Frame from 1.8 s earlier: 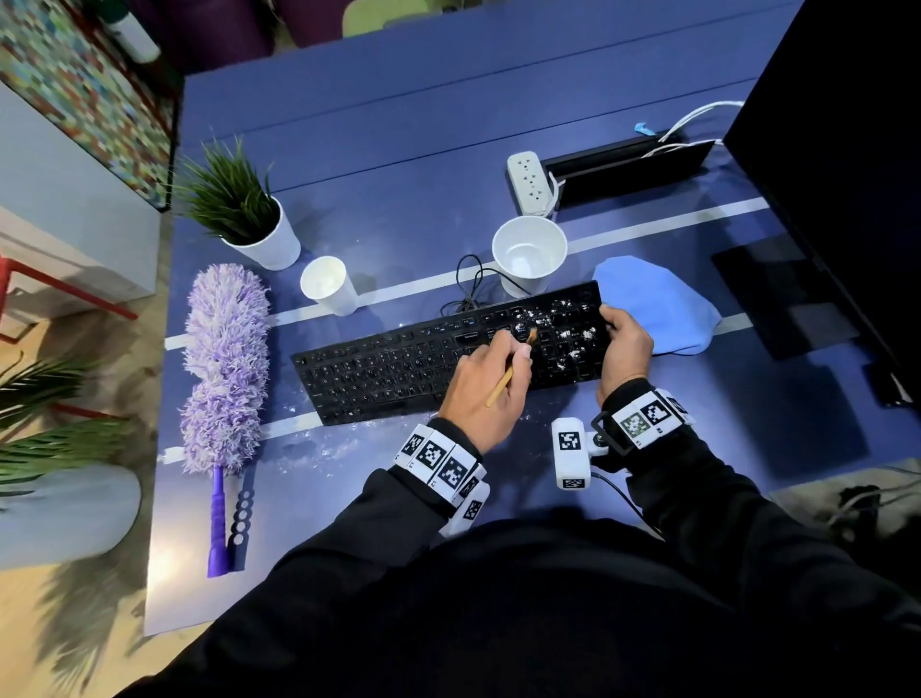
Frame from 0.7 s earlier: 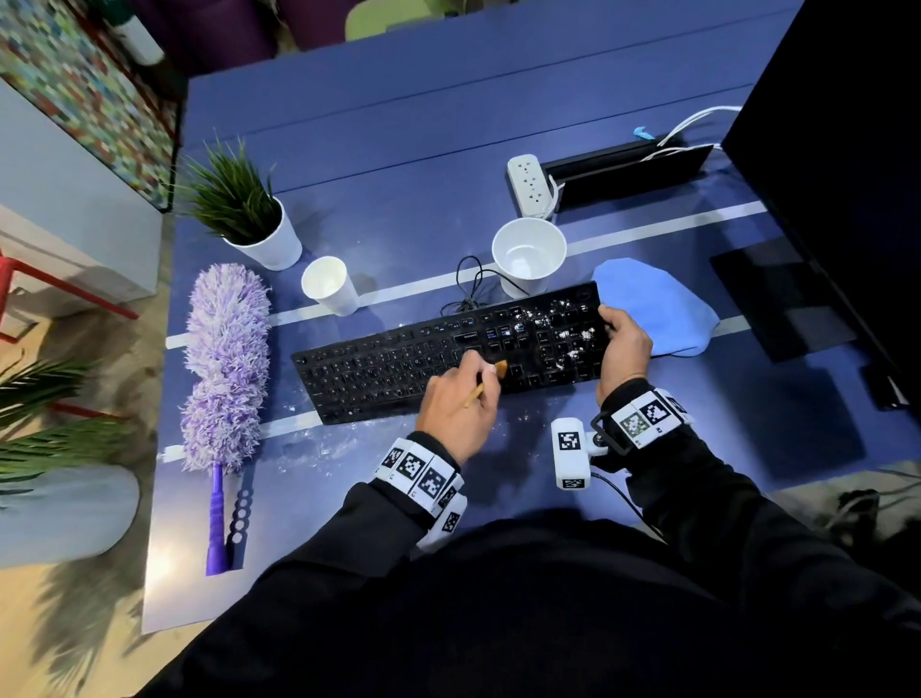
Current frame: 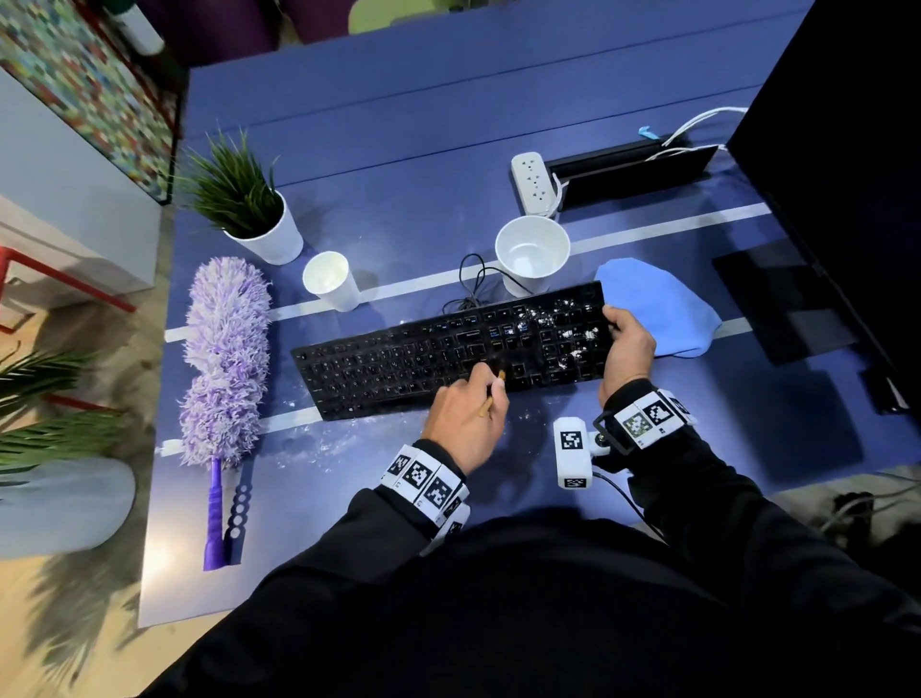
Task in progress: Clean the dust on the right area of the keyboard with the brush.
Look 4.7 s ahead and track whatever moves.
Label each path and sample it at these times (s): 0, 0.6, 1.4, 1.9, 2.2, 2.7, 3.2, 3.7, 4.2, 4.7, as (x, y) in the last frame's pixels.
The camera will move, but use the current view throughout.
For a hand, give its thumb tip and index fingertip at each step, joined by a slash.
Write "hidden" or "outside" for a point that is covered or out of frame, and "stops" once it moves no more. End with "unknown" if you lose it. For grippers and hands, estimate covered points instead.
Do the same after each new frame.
small wooden brush: (492, 394) (481, 376) (493, 374) (506, 376) (503, 381) (493, 369) (510, 380) (509, 391) (503, 361) (511, 367)
left hand: (502, 379)/(493, 390) (491, 351)/(490, 363) (504, 351)/(504, 363) (520, 353)/(514, 365) (523, 355)/(514, 367) (501, 348)/(493, 359) (531, 360)/(520, 373) (530, 375)/(521, 388) (523, 338)/(513, 352) (528, 345)/(520, 358)

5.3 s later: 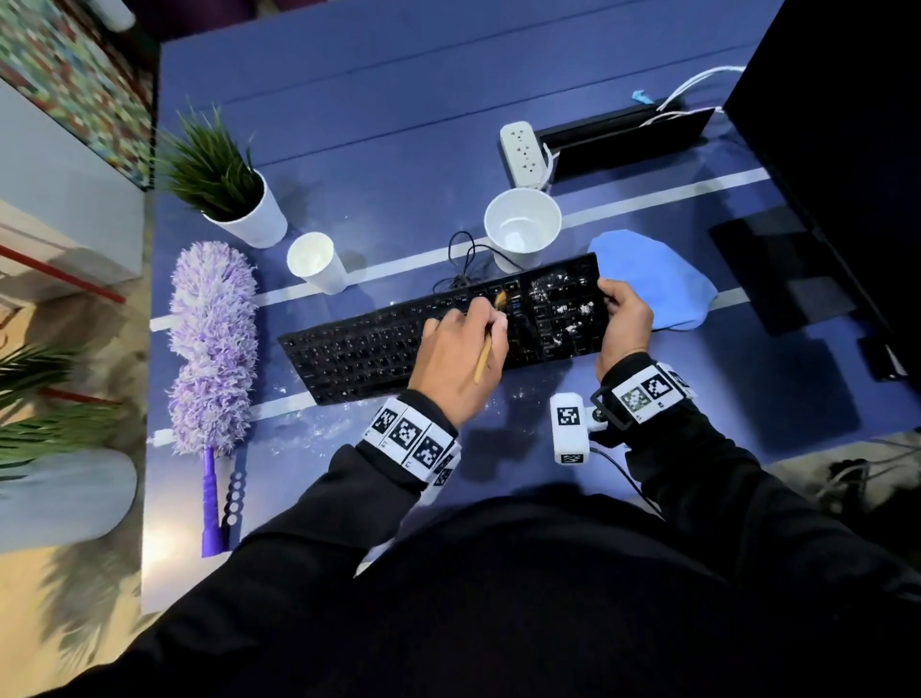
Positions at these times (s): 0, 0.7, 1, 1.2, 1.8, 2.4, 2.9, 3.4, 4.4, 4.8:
small wooden brush: (488, 341) (501, 331) (491, 337) (502, 337) (502, 339) (522, 322) (511, 327) (507, 353) (486, 334) (492, 350)
left hand: (499, 318)/(493, 328) (515, 316)/(508, 318) (505, 323)/(499, 323) (516, 325)/(508, 324) (518, 324)/(514, 326) (535, 309)/(529, 308) (523, 316)/(518, 316) (520, 339)/(520, 339) (499, 318)/(494, 318) (504, 336)/(497, 336)

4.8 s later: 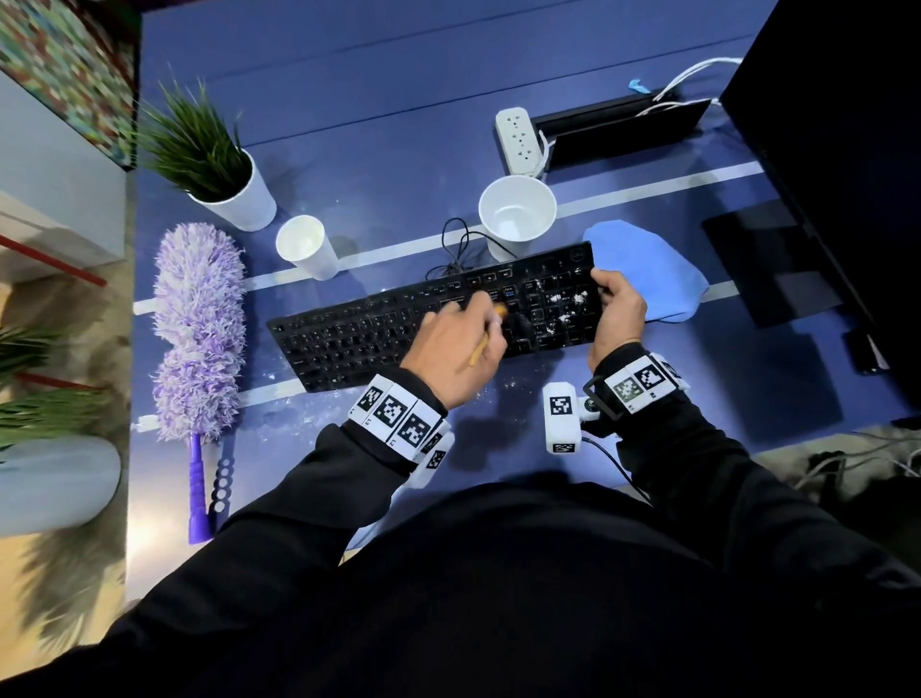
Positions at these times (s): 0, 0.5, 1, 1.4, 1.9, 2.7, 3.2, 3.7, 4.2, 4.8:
black keyboard: (436, 318) (435, 319) (436, 318) (435, 318) (434, 318) (435, 319) (434, 321) (443, 333) stops
small wooden brush: (485, 338) (494, 349) (495, 357) (494, 369) (514, 378) (484, 355) (493, 342) (439, 348) (495, 327) (653, 302)
left hand: (497, 324)/(490, 324) (516, 334)/(507, 336) (510, 344)/(505, 348) (506, 354)/(500, 357) (528, 360)/(524, 363) (503, 342)/(496, 347) (510, 324)/(508, 326) (454, 336)/(454, 339) (507, 323)/(511, 322) (331, 320)/(303, 328)
right hand: (586, 275)/(578, 275) (585, 274)/(578, 275) (589, 274)/(581, 273) (588, 275)/(581, 274) (588, 273)/(583, 274) (589, 274)/(580, 274) (582, 273)/(574, 273) (573, 286)/(565, 311) (508, 343)/(501, 317) (621, 292)/(606, 306)

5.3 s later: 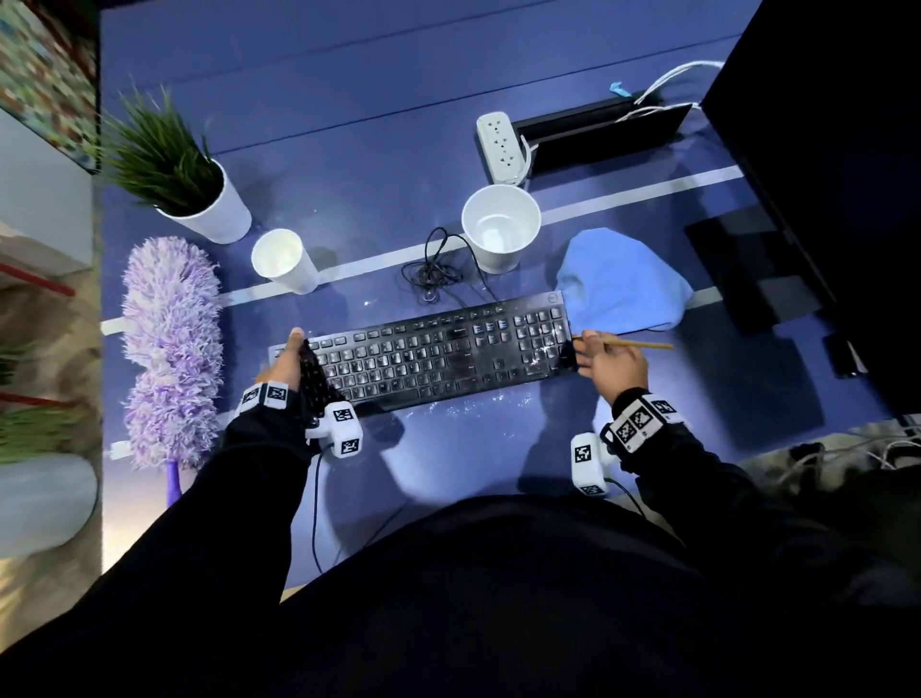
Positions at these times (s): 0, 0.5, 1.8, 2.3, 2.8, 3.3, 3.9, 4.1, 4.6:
black keyboard: (424, 357) (393, 364) stops
small wooden brush: (623, 343) (591, 346) (576, 349) (583, 337) (590, 326) (583, 315) (580, 317) (582, 314) (578, 334)
left hand: (296, 328)/(287, 366) (237, 358)/(246, 376) (242, 372)/(253, 389) stops
right hand: (587, 333)/(575, 342) (553, 338)/(544, 328) (550, 343)/(542, 337) (557, 332)/(551, 332) (553, 317)/(544, 320) (553, 305)/(545, 306) (549, 310)/(541, 312) (554, 306)/(548, 309) (551, 329)/(546, 329)

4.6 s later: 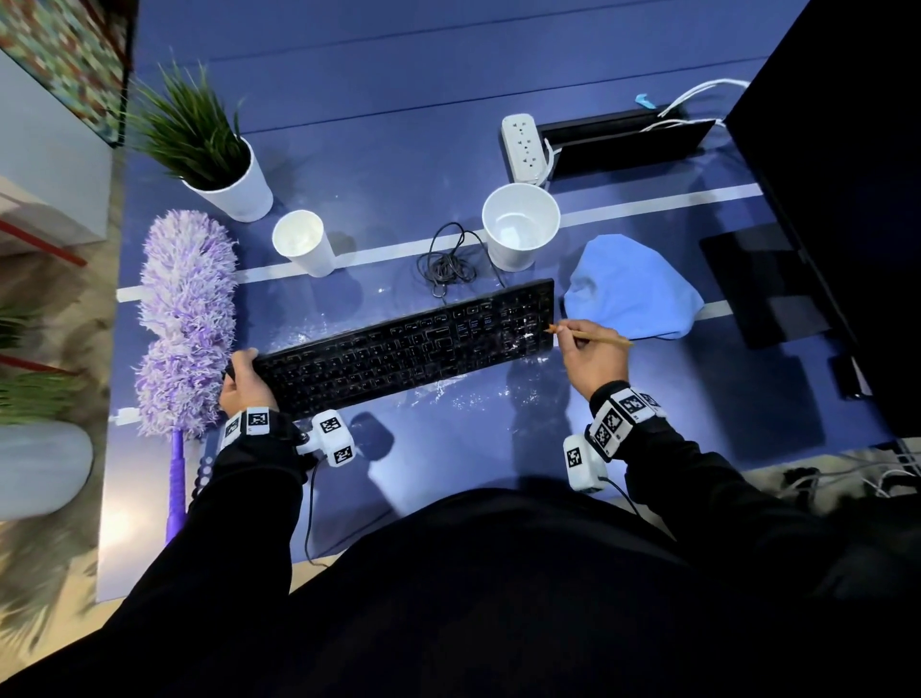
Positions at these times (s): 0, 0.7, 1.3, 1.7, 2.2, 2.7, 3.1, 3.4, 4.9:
small wooden brush: (589, 335) (567, 333) (559, 336) (553, 343) (558, 350) (532, 356) (529, 357) (546, 347) (554, 342)
right hand: (562, 328)/(556, 329) (538, 325)/(532, 328) (535, 331)/(531, 332) (526, 339)/(521, 338) (534, 345)/(530, 347) (505, 353)/(501, 352) (506, 349)/(500, 344) (517, 333)/(513, 328) (531, 329)/(526, 326)

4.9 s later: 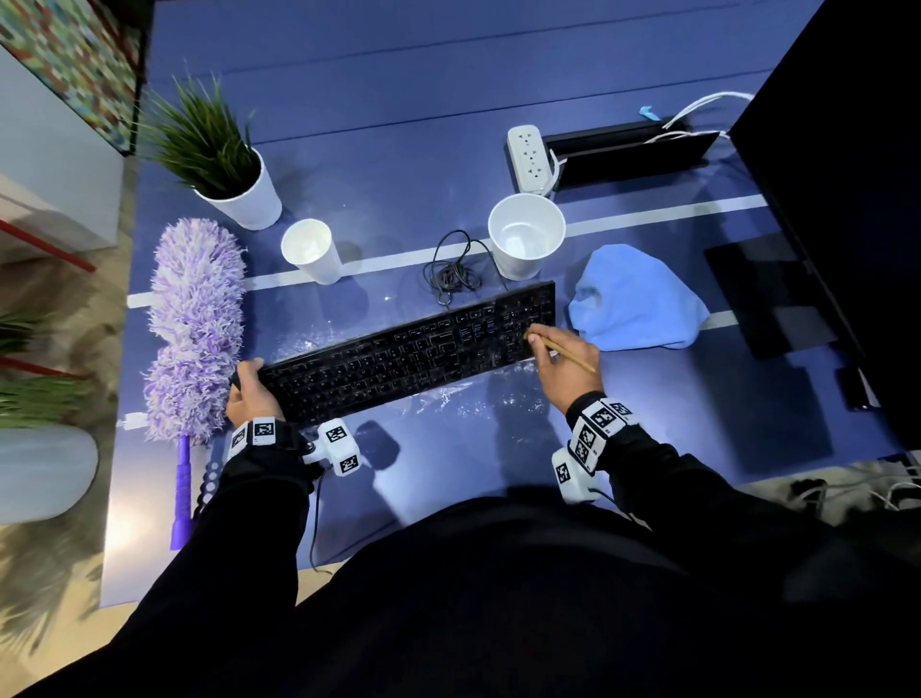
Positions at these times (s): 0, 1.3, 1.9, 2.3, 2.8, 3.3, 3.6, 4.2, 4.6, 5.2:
small wooden brush: (560, 351) (553, 333) (553, 343) (535, 341) (516, 360) (522, 361) (550, 338) (567, 334) (582, 316) (570, 346)
right hand: (536, 338)/(532, 335) (524, 328)/(520, 322) (527, 328)/(523, 325) (511, 331)/(503, 328) (493, 351)/(483, 348) (503, 354)/(496, 352) (524, 321)/(519, 312) (539, 320)/(535, 321) (552, 298)/(548, 295) (547, 339)/(542, 340)

